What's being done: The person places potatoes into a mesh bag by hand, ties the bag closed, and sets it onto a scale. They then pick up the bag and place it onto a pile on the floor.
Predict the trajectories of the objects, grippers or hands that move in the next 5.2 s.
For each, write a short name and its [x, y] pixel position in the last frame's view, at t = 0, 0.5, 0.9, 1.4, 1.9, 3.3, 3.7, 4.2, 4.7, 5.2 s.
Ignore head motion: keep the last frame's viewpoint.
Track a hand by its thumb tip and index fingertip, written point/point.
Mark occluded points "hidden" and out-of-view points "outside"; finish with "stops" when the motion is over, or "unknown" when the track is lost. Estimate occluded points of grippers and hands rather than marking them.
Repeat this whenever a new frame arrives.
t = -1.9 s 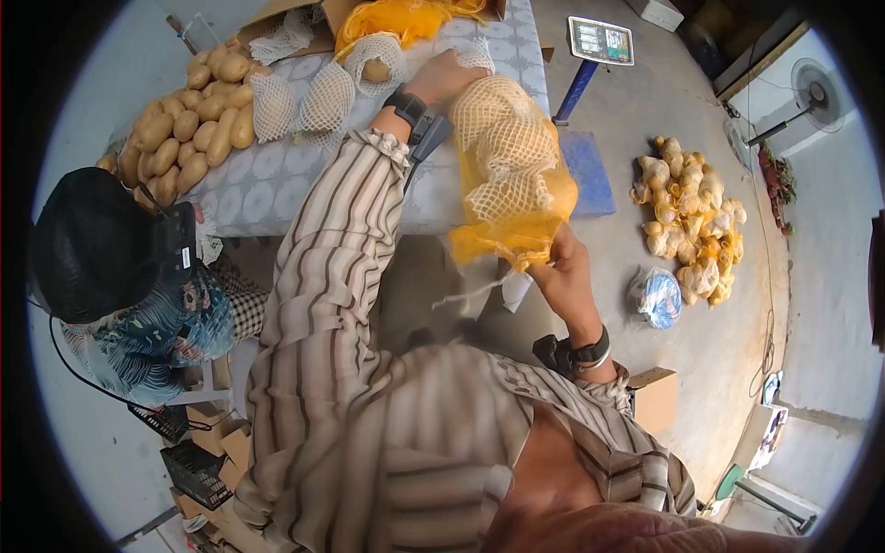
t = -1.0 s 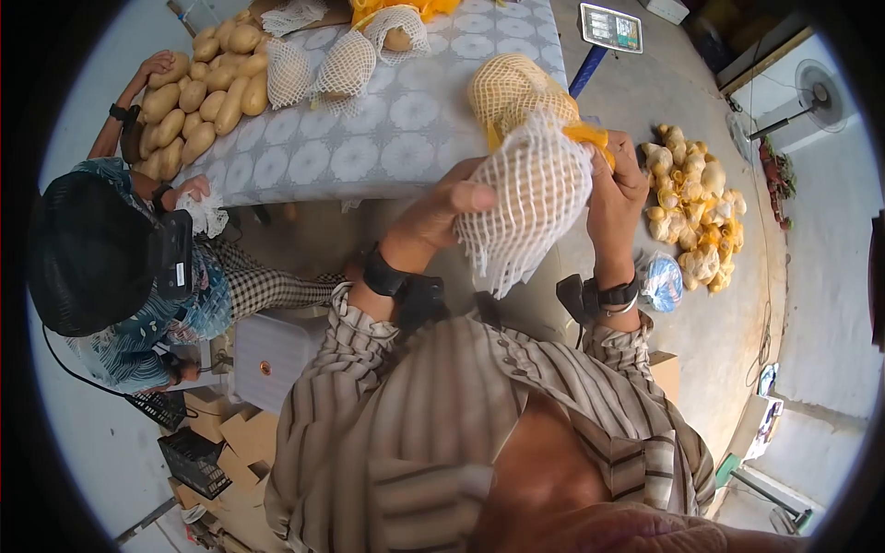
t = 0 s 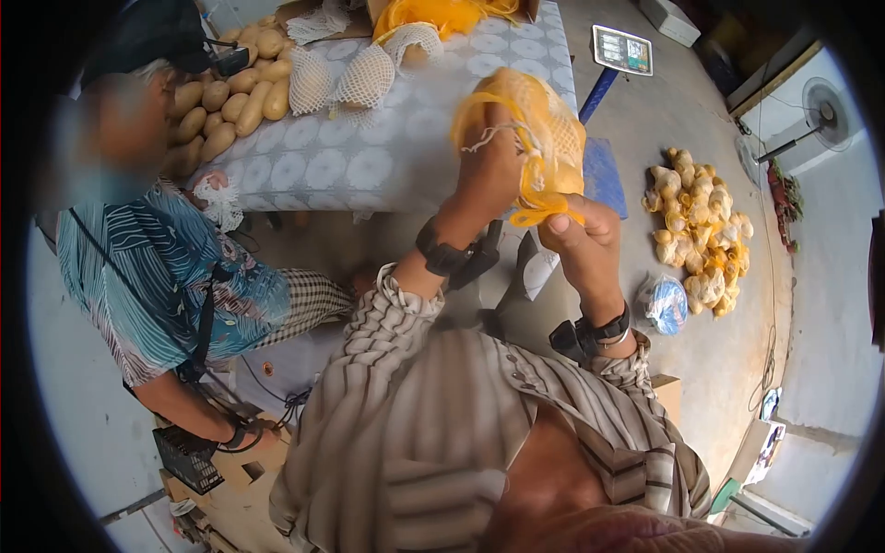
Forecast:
yellow mesh bag: [532, 138] [523, 125] [521, 121] [530, 116] [556, 123] [582, 134] [563, 125] [520, 102] [519, 104] [525, 109]
potato in white foam net: [366, 77] [366, 77] [383, 61] [369, 75] [490, 164] [563, 120] [553, 108] [547, 111] [559, 122] [545, 121]
left hand: [533, 153]/[518, 118] [525, 140]/[523, 114] [397, 65]/[385, 49] [380, 96]/[354, 60] [465, 158]/[482, 122] [556, 148]/[567, 73] [546, 133]/[546, 54] [538, 144]/[552, 71] [553, 160]/[567, 75] [529, 121]/[547, 55]
right hand: [548, 219]/[528, 206] [537, 177]/[524, 171] [529, 177]/[521, 168] [551, 152]/[538, 151] [606, 152]/[577, 160] [606, 164]/[586, 158] [596, 164]/[576, 158] [599, 141]/[596, 137] [608, 145]/[594, 151] [553, 195]/[541, 196]

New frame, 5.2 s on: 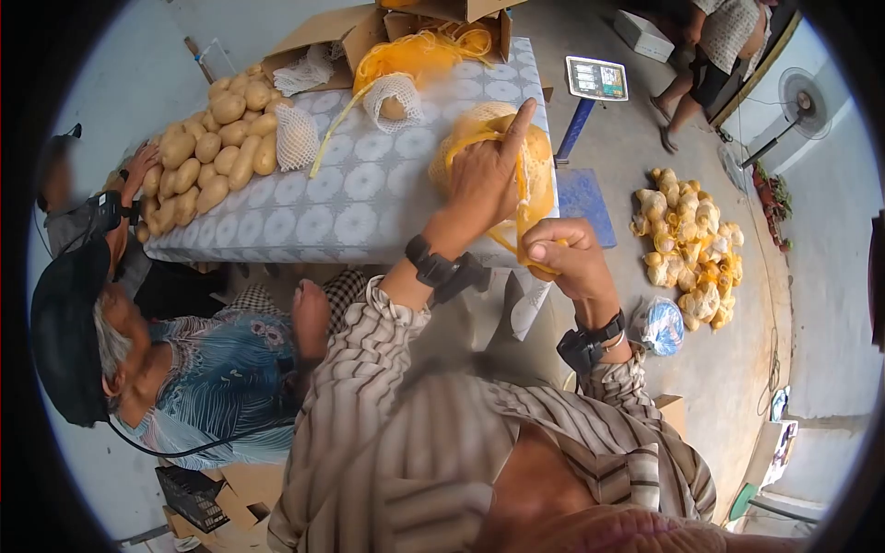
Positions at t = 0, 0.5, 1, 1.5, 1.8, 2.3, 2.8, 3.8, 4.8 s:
yellow mesh bag: [505, 163] [506, 159] [494, 145] [505, 154] [510, 151] [507, 149] [509, 155] [508, 142] [511, 141]
potato in white foam net: [393, 104] [393, 104] [393, 104] [393, 104] [411, 92] [413, 99] [403, 161] [513, 200] [532, 165]
left hand: [511, 170]/[524, 102] [497, 183]/[493, 120] [491, 169]/[480, 121] [489, 211]/[483, 166] [423, 88]/[410, 67] [429, 117]/[417, 81] [412, 167]/[392, 137] [496, 213]/[509, 170] [553, 193]/[551, 135]
right hand: [537, 251]/[525, 251] [516, 205]/[512, 205] [505, 194]/[505, 187] [517, 207]/[517, 199] [523, 202]/[524, 195] [516, 201]/[518, 193] [511, 213]/[519, 189] [559, 205]/[559, 187] [566, 197]/[548, 194]

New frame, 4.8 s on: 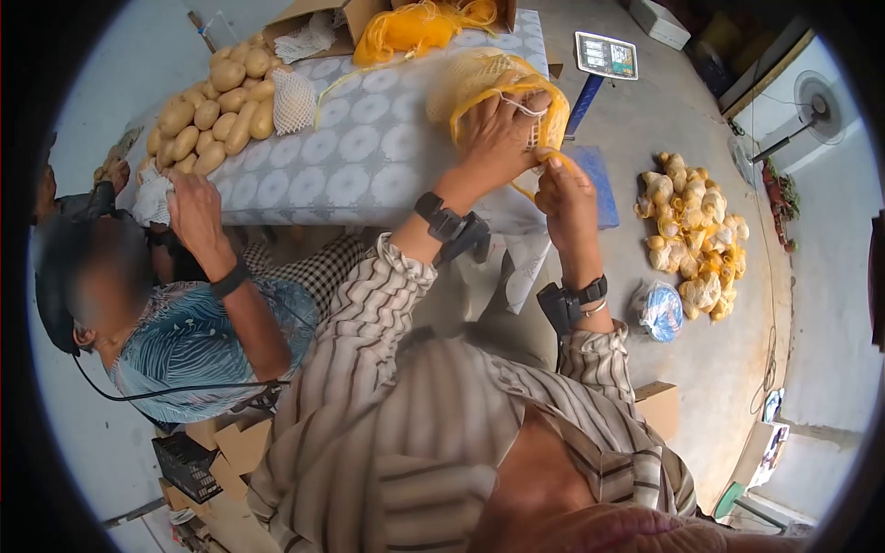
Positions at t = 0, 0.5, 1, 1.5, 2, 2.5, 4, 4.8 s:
yellow mesh bag: [498, 100] [498, 99] [506, 103] [504, 97] [511, 116] [576, 179] [602, 291] [570, 329]
left hand: [542, 155]/[541, 95] [515, 153]/[534, 111] [467, 120]/[457, 101] [540, 160]/[538, 159] [581, 219]/[580, 213] [654, 266]/[687, 242] [619, 335]/[634, 315] [619, 316]/[624, 313]
right hand: [555, 159]/[537, 155] [527, 169]/[516, 161] [533, 151]/[523, 143] [546, 157]/[525, 150] [567, 172]/[559, 177] [712, 216]/[704, 207] [628, 314]/[624, 315] [600, 354]/[600, 354]

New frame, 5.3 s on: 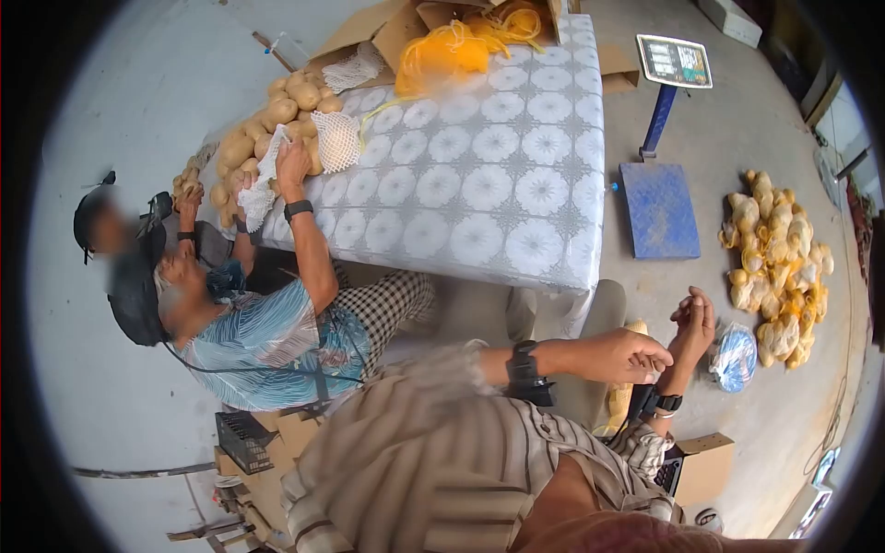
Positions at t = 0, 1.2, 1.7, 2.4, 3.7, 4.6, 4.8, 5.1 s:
bunch of empty yellow mesh bags: [442, 59] [442, 56] [410, 65] [381, 156] [410, 139] [403, 137] [396, 150] [401, 153]
yellow mesh bag: hidden hidden hidden [433, 215] [608, 258] [505, 263] [505, 268] [499, 269]
left hand: [650, 378]/[667, 363] [429, 87]/[407, 72] [428, 106]/[424, 88] [458, 258]/[465, 251] [422, 157]/[423, 134] [391, 147]/[392, 131] [374, 167]/[382, 151] [376, 185]/[380, 166]
right hand: [698, 298]/[691, 290] [551, 268]/[548, 256] [542, 257]/[540, 248] [472, 224]/[475, 218] [761, 295]/[752, 264] [516, 200]/[520, 207] [515, 208]/[517, 209] [511, 206]/[514, 210]

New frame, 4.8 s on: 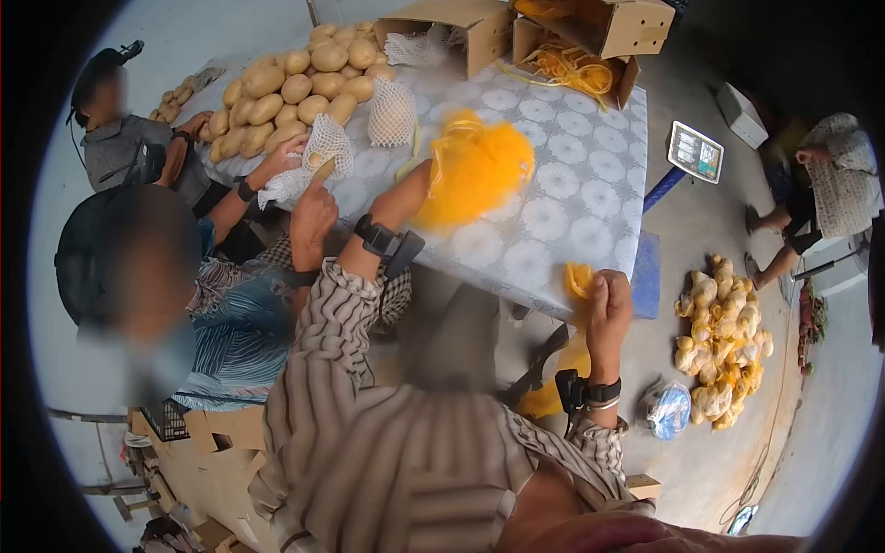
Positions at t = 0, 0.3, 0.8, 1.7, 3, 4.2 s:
bunch of empty yellow mesh bags: [474, 169] [466, 169] [511, 142] [545, 63] stops
yellow mesh bag: [574, 332] [572, 333] [578, 331] [586, 292] [576, 320] [564, 348]
left hand: [453, 180]/[459, 164] [433, 196]/[437, 175] [506, 151]/[514, 135] [549, 70]/[541, 56] [574, 138]/[573, 122] [552, 302]/[558, 301]
right hand: [600, 281]/[596, 280] [601, 280]/[598, 282] [605, 289]/[601, 287] [609, 276]/[606, 284] [613, 277]/[605, 281] [622, 298]/[607, 307]

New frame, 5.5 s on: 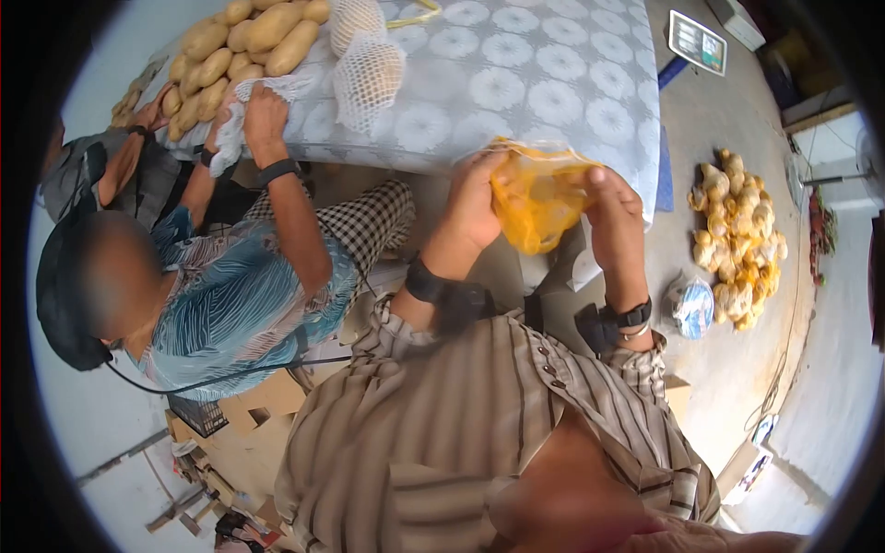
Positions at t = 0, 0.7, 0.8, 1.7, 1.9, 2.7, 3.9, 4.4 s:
yellow mesh bag: [539, 196] [522, 203] [527, 208] [535, 224] [585, 216] [596, 133] [565, 92] [575, 95]
potato in white foam net: [369, 77] [369, 77] [369, 77] [369, 77] [369, 77] [445, 119] [560, 73] [566, 75]
left hand: [503, 153]/[519, 153] [503, 170]/[518, 160] [506, 181]/[522, 170] [505, 208]/[524, 192] [507, 175]/[511, 145] [423, 103]/[448, 85] [585, 94]/[535, 23] [575, 85]/[584, 52]
right hand: [582, 175]/[569, 182] [553, 215]/[544, 198] [558, 216]/[548, 208] [579, 213]/[565, 204] [648, 204]/[627, 188] [644, 138]/[621, 121] [618, 187]/[596, 156] [621, 144]/[602, 130]

